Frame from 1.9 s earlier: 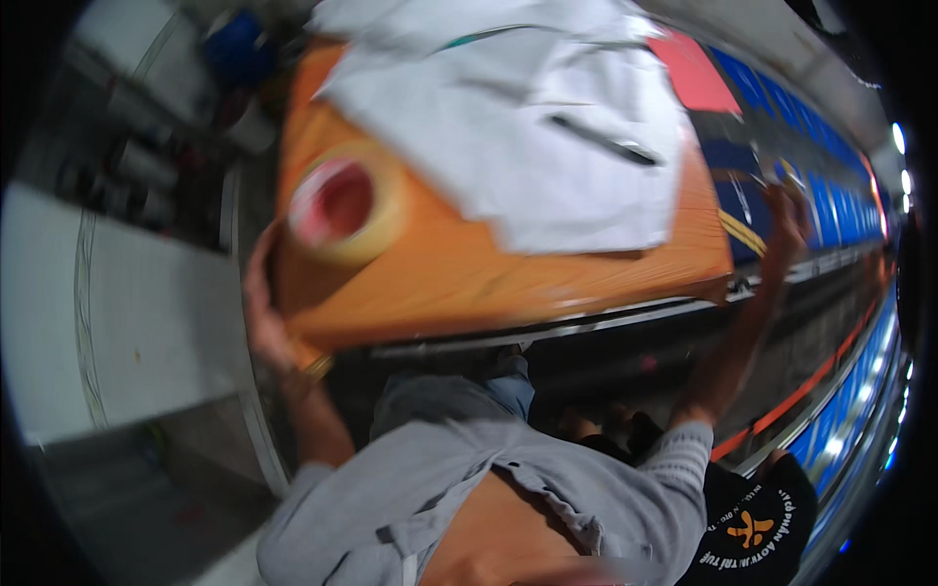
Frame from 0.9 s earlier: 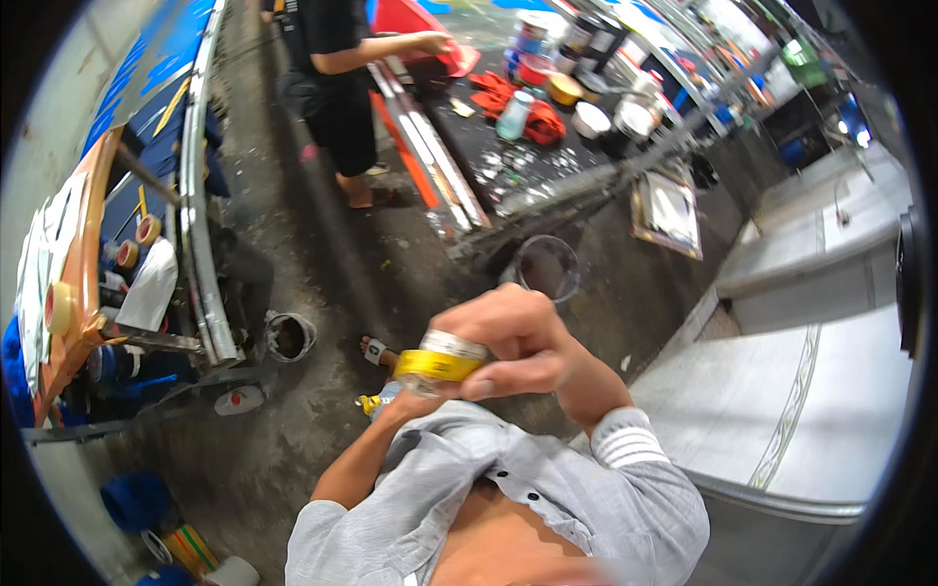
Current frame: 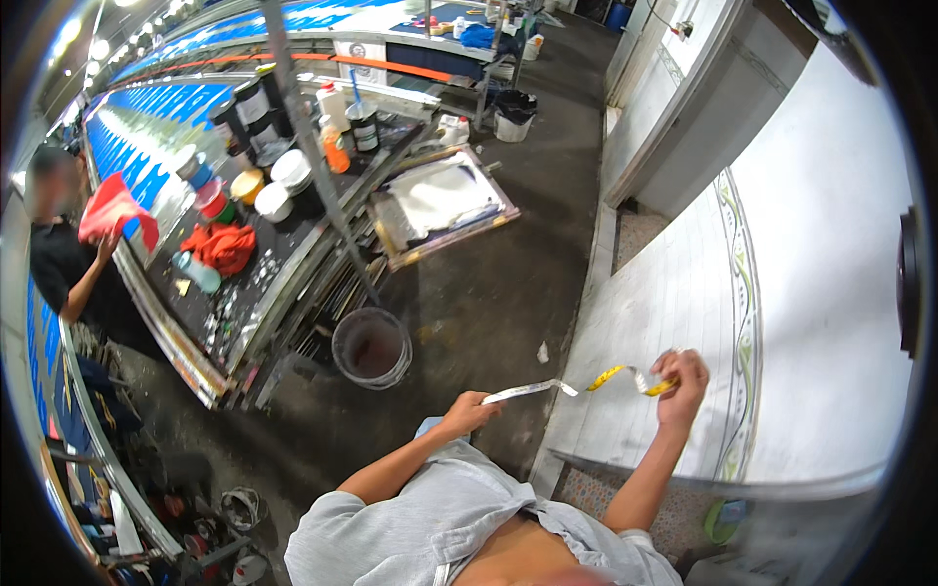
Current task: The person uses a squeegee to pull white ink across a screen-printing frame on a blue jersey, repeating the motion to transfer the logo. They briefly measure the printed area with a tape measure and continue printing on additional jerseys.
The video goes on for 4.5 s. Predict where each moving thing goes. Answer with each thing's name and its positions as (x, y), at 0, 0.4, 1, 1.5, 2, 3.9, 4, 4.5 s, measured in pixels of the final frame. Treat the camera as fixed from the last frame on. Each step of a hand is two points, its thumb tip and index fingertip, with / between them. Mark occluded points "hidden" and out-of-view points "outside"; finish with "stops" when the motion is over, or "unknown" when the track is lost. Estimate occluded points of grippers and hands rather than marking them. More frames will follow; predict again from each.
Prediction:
yellow and white tape measure: (604, 378) (626, 319) (590, 172) (537, 86) (419, 62) (366, 1) stops
left hand: (501, 403)/(499, 414) (596, 323)/(589, 315) (585, 175)/(581, 178) (502, 78)/(502, 89) (395, 69)/(406, 63) (343, 11)/(345, 9) stops
right hand: (684, 353)/(674, 372) (648, 296)/(646, 302) (592, 163)/(588, 160) (575, 83)/(571, 88) (442, 60)/(425, 66) (355, 15)/(348, 21) (353, 11)/(352, 14) (348, 13)/(355, 11)

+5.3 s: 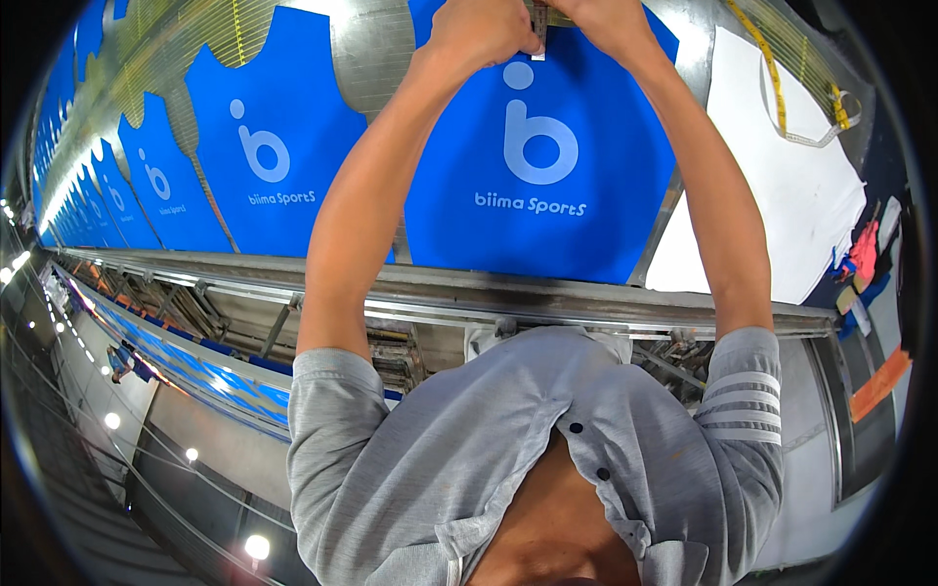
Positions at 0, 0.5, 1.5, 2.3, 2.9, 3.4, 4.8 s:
yellow and white tape measure: (772, 81) (770, 86) (770, 91) (773, 95) (775, 95) (761, 96) (890, 190)
left hand: (531, 42)/(514, 31) (536, 50)/(510, 32) (534, 52)/(504, 26) (534, 51)/(503, 27) (537, 53)/(505, 28) (530, 52)/(499, 33) (511, 286)/(506, 284)
right hand: outside outside outside outside outside outside (865, 187)/(865, 185)

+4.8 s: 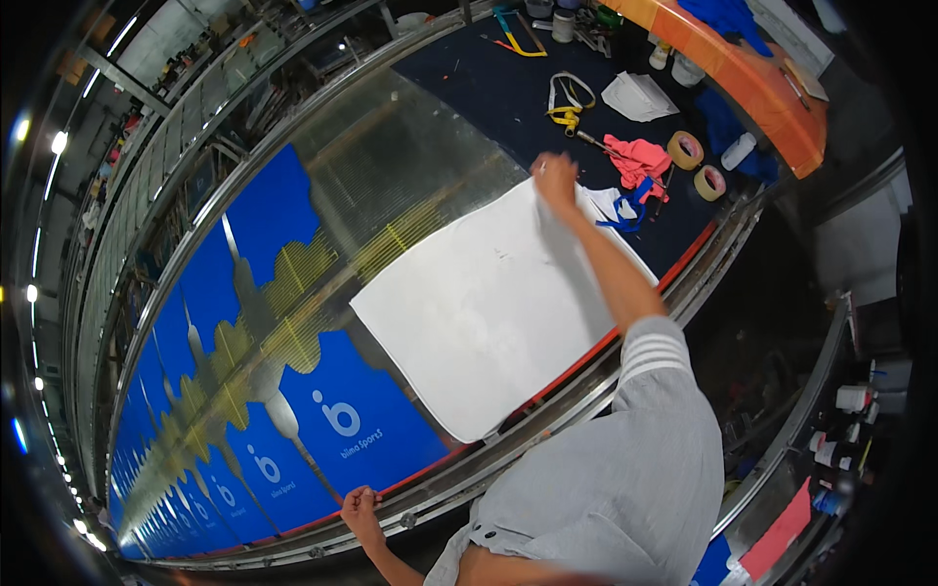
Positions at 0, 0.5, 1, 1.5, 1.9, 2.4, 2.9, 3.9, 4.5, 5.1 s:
left hand: (365, 493)/(369, 495) (382, 575)/(383, 572) outside outside outside outside outside outside outside (164, 584)/(159, 579)
right hand: (522, 173)/(527, 168) (380, 535)/(375, 532) outside outside outside outside outside outside (162, 583)/(164, 583) (151, 560)/(151, 557)

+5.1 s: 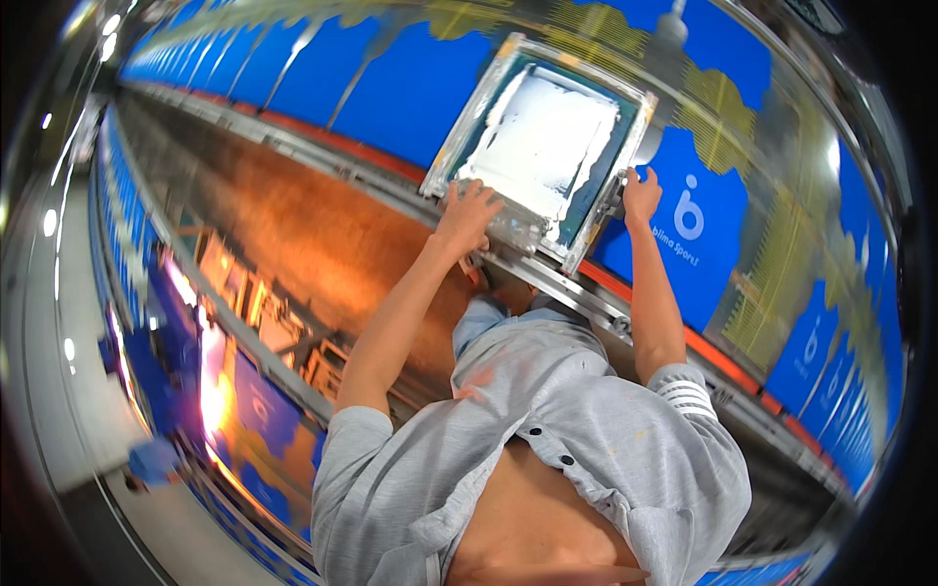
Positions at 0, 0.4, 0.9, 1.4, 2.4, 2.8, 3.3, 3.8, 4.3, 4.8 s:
metal squeegee: (498, 223) (493, 211) (483, 103) (510, 168) (528, 128) (548, 110) (569, 73) (529, 159) (512, 196) (554, 102)
left hand: (482, 238)/(497, 206) (497, 236)/(510, 221) (488, 125)/(481, 118) (492, 183)/(499, 172) (520, 142)/(525, 143) (543, 133)/(551, 133) (547, 84)/(556, 85) (492, 176)/(507, 170) (493, 213)/(508, 207) (531, 112)/(538, 107)
right hand: (631, 166)/(645, 167) (640, 185)/(642, 180) (637, 184)/(640, 178) (631, 182)/(635, 176) (635, 177)/(635, 184) (591, 139)/(598, 139) (603, 107)/(601, 105) (550, 202)/(548, 199) (619, 183)/(640, 183) (633, 184)/(633, 187)

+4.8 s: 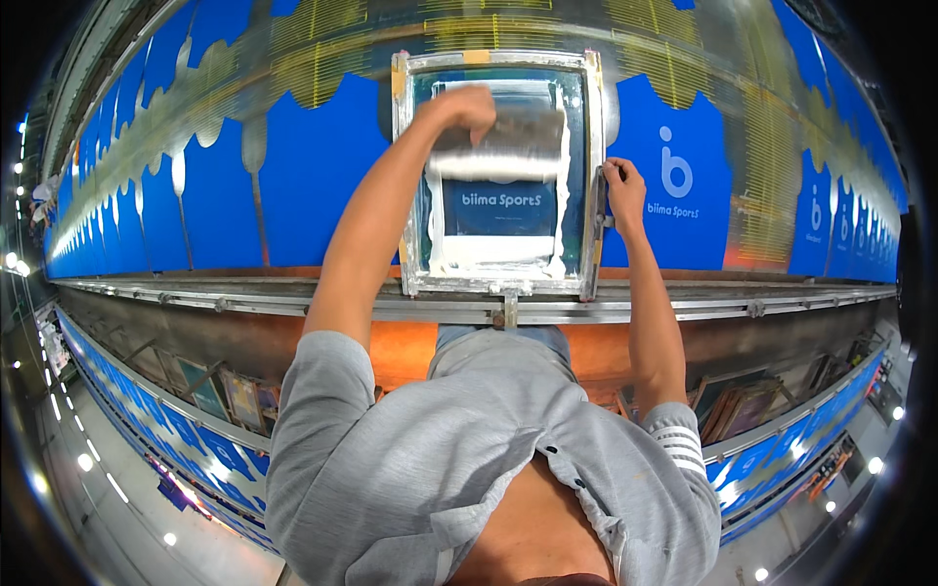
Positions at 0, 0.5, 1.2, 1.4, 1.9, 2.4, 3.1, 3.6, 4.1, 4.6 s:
metal screen-printing frame: (498, 168) (504, 169) (346, 169) (338, 171) (335, 175) (335, 175) (335, 175) (355, 176) (338, 175) (239, 188)
metal squeegee: (498, 135) (499, 226) (344, 248) (337, 245) (330, 197) (335, 128) (340, 251) (330, 106) (324, 261) (232, 256)
left hand: (468, 140)/(471, 127) (491, 239)/(499, 220) (326, 257)/(331, 241) (315, 248)/(324, 239) (315, 210)/(326, 200) (315, 138)/(328, 128) (324, 255)/(332, 246) (317, 114)/(324, 107) (312, 269)/(316, 251) (219, 261)/(224, 248)
right hand: (608, 164)/(607, 163) (610, 158)/(612, 159) (437, 155)/(444, 155) (425, 154)/(434, 155) (342, 198)/(350, 178) (355, 123)/(354, 122) (394, 174)/(420, 148) (432, 161)/(455, 158) (430, 139)/(441, 140) (286, 174)/(291, 171)

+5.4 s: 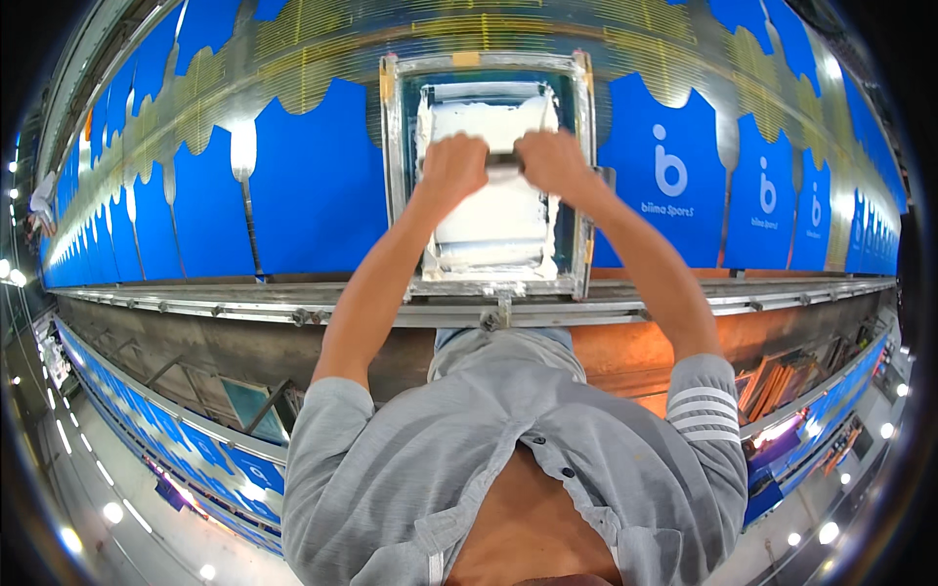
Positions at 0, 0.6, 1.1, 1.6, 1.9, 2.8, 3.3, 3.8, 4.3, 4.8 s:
metal screen-printing frame: (488, 168) (488, 168) (488, 168) (489, 166) (494, 172) (332, 178) (327, 182) stops
metal squeegee: (495, 161) (490, 144) (496, 233) (488, 165) (487, 96) (335, 262) (320, 259) (309, 115) (312, 191) (320, 244)
left hand: (468, 170)/(471, 166) (463, 147)/(473, 138) (469, 235)/(480, 221) (468, 166)/(480, 152) (468, 107)/(483, 92) (311, 271)/(323, 251) (302, 266)/(312, 252) (281, 133)/(286, 129) (287, 198)/(300, 187) (307, 247)/(312, 236)
right hand: (525, 160)/(528, 154) (521, 141)/(520, 141) (517, 239)/(520, 218) (595, 162)/(609, 161) (602, 165)/(612, 165) (427, 156)/(429, 154) (412, 155)/(418, 152) (342, 115)/(343, 110) (338, 188)/(338, 188) (341, 207)/(358, 179)

